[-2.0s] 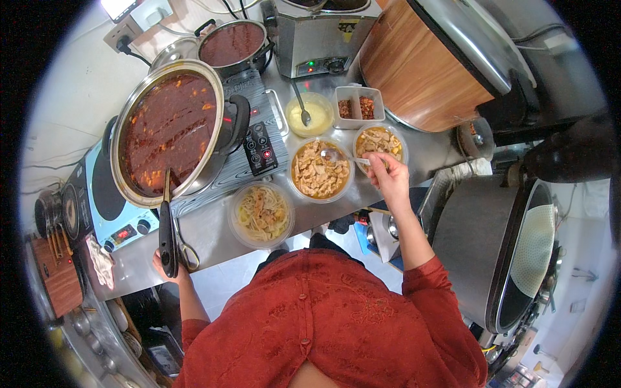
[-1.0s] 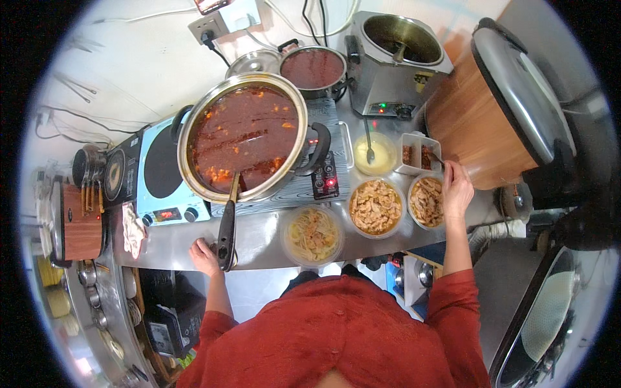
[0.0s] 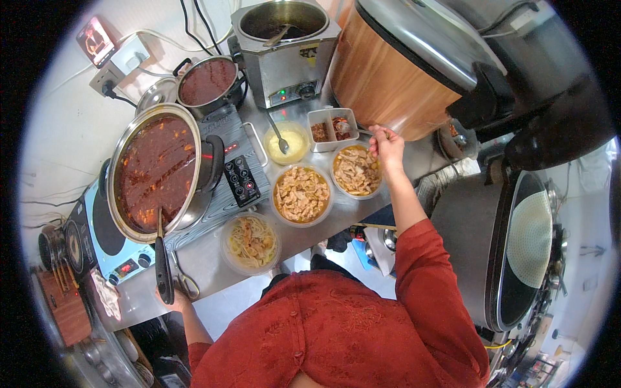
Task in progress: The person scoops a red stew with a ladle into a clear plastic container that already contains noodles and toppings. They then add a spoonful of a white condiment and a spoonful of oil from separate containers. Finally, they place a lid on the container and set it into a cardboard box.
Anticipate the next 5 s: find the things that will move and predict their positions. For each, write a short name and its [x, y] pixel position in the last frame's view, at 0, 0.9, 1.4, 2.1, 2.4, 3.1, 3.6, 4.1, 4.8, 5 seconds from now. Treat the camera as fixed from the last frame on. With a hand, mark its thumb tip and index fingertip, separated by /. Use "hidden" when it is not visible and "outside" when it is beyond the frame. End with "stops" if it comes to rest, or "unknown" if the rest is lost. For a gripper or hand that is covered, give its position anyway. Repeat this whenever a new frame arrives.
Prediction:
small metal spoon: [360, 130] [359, 128] [328, 175] [338, 130] [347, 135] hidden hidden hidden hidden hidden
clear plastic container of noodles: [250, 242] [250, 242] [250, 242] [250, 242] [250, 242] [250, 242] [229, 260] [181, 287] [164, 294] [161, 294]
black-handled metal ladle: [160, 236] [160, 236] [160, 236] [160, 236] [160, 236] [160, 236] [160, 236] [164, 228] [172, 150] [185, 153]
left hand: [164, 283]/[163, 283] [160, 280]/[158, 281] [167, 283]/[163, 284] [164, 282]/[163, 283] [163, 281]/[165, 281] [209, 268]/[211, 259] [215, 262]/[217, 247] [169, 297]/[174, 279] [154, 306]/[158, 286] [153, 306]/[156, 287]
right hand: [375, 125]/[369, 129] [379, 124]/[373, 126] [352, 169]/[344, 173] [352, 132]/[350, 129] [346, 135]/[348, 129] [293, 245]/[296, 241] [255, 251]/[259, 239] [194, 264]/[176, 247] [187, 161]/[190, 159] [198, 156]/[201, 151]

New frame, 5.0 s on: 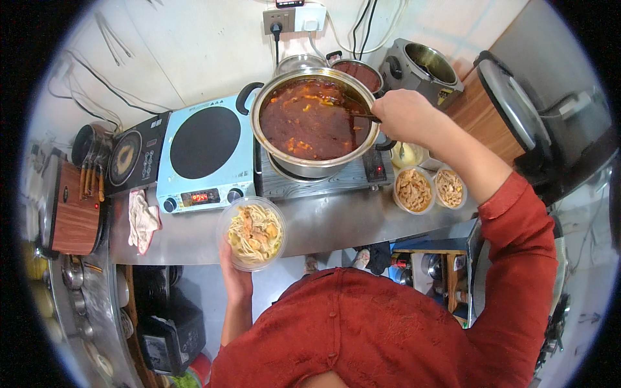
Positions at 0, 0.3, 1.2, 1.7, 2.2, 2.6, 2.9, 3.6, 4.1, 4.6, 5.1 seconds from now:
clear plastic container of noodles: [252, 233] [249, 233] [246, 234] [251, 234] [254, 232] [257, 230] [257, 231] [257, 232] [258, 220] [262, 223] [258, 205]
black-handled metal ladle: [367, 116] [374, 133] [335, 115] [347, 133] [362, 150] [346, 130] [334, 114] [351, 145] [367, 143] [340, 138] [358, 135]
right hand: [390, 122]/[390, 121] [396, 138]/[388, 129] [357, 126]/[355, 118] [372, 144]/[370, 141] [398, 157]/[383, 145] [380, 141]/[363, 127] [358, 128]/[355, 120] [382, 158]/[373, 147] [377, 150]/[381, 157] [362, 134]/[367, 143] [391, 140]/[380, 145]

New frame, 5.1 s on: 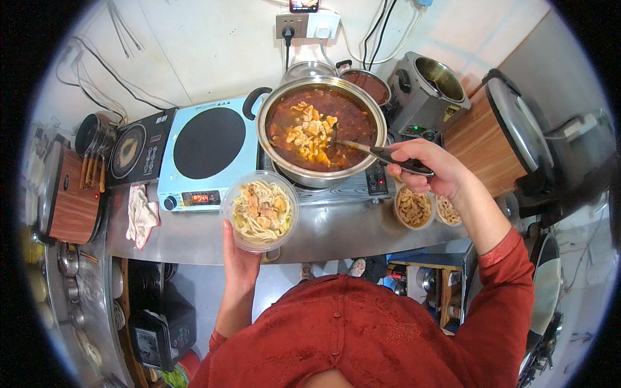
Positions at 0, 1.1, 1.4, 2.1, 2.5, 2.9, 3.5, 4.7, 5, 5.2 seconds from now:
black-handled metal ladle: [364, 147] [373, 142] [359, 148] [357, 144] [367, 144] [368, 151] [373, 156] [318, 221] [323, 211] [319, 220]
right hand: [396, 155]/[385, 159] [398, 170]/[385, 150] [371, 163]/[377, 158] [388, 148]/[387, 159] [402, 153]/[396, 159] [407, 157]/[409, 171] [413, 167]/[406, 173] [381, 255]/[355, 228] [383, 258]/[359, 222] [385, 262]/[359, 227]

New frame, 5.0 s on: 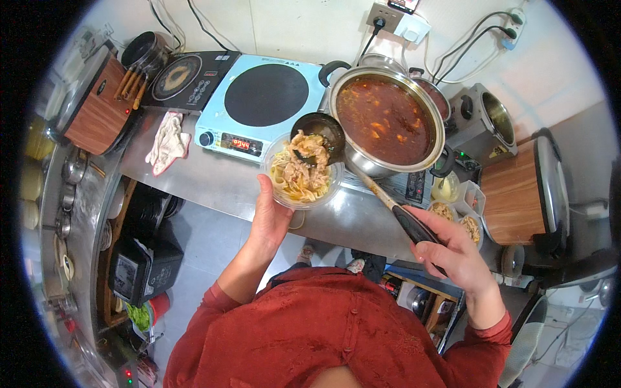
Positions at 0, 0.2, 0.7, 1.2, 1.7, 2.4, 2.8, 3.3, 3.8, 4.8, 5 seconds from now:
clear plastic container of noodles: [302, 171] [301, 170] [300, 167] [299, 168] [301, 172] [297, 171] [293, 180] [287, 200] [278, 191] [286, 118] [297, 107]
black-handled metal ladle: [376, 189] [369, 196] [377, 179] [384, 172] [381, 180] [373, 207] [438, 154] [409, 108] [402, 100] [387, 86] [392, 79]
right hand: [420, 252]/[404, 212] [419, 257]/[403, 217] [416, 246]/[409, 206] [422, 238]/[411, 198] [414, 250]/[407, 205] [412, 277]/[407, 231] [475, 221]/[469, 181] [429, 114]/[419, 106] [385, 83]/[381, 75] [402, 92]/[394, 91] [411, 88]/[401, 86]

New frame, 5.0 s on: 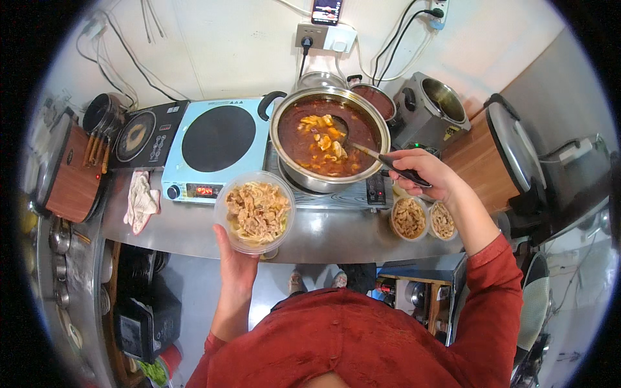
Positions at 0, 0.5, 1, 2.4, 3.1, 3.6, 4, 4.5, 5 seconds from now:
clear plastic container of noodles: [255, 212] [267, 194] hidden [270, 200] [265, 213] [253, 223] [267, 207] [276, 195] [279, 192]
black-handled metal ladle: [371, 152] [385, 141] [379, 147] [337, 194] [392, 129] [375, 142] [378, 147] [390, 144] [385, 150]
left hand: [212, 226]/[239, 206] [225, 203]/[251, 188] unknown
right hand: [396, 164]/[383, 159] [416, 153]/[402, 149] [412, 163]/[397, 156] [390, 237]/[371, 195] [432, 155]/[414, 129] [387, 153]/[377, 143] [401, 154]/[388, 150] [419, 156]/[405, 150] [429, 163]/[411, 157]

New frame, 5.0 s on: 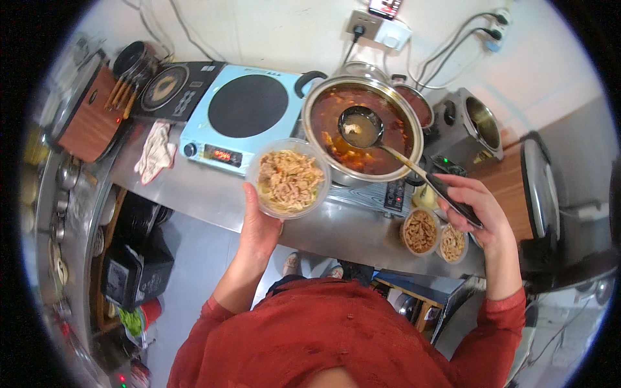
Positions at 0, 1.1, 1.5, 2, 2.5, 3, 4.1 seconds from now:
black-handled metal ladle: [410, 164] [414, 153] [400, 162] [411, 162] [424, 158] [424, 157] [399, 154]
left hand: [241, 184]/[272, 169] [236, 186]/[264, 170] [229, 187]/[259, 171] [233, 185]/[265, 172] [238, 185]/[272, 172] stops
right hand: [453, 191]/[435, 178] [445, 197]/[437, 163] [411, 175]/[405, 157] [437, 177]/[423, 169] [449, 180]/[438, 168] [457, 180]/[443, 168] [434, 215]/[431, 179]

